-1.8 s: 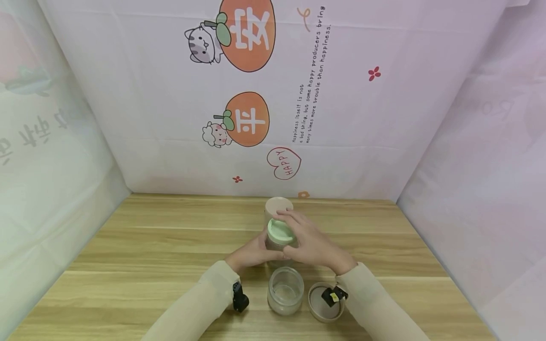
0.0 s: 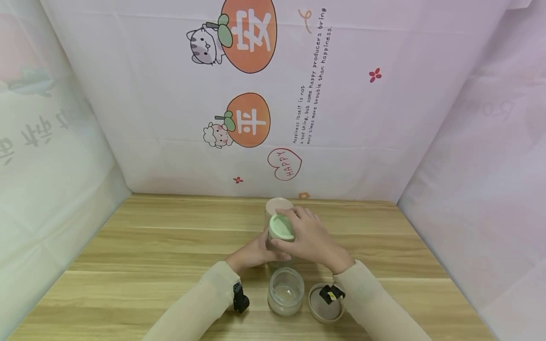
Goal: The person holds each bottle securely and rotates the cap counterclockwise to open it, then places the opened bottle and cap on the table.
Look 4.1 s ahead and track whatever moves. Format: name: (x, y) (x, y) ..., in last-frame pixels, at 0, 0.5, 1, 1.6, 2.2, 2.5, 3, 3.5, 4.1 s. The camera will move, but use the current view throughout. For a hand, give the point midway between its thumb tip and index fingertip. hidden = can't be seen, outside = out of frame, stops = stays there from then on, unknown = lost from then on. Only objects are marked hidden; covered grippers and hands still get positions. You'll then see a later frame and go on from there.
green jar lid: (283, 227) (288, 227) (299, 228) (311, 231) (319, 242) (317, 248) (318, 252) (318, 259) (319, 263)
right hand: (280, 225) (286, 225) (296, 223) (309, 229) (317, 235) (317, 243) (320, 247) (321, 254) (323, 260)

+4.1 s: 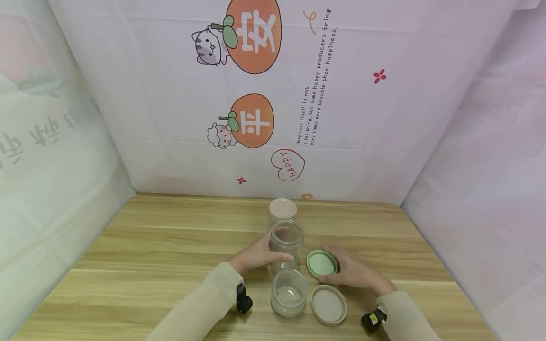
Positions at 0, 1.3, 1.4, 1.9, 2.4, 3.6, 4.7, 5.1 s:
left hand: (296, 241) (272, 213) (272, 213) (280, 214) (287, 215) (291, 216) (285, 216) (285, 215)

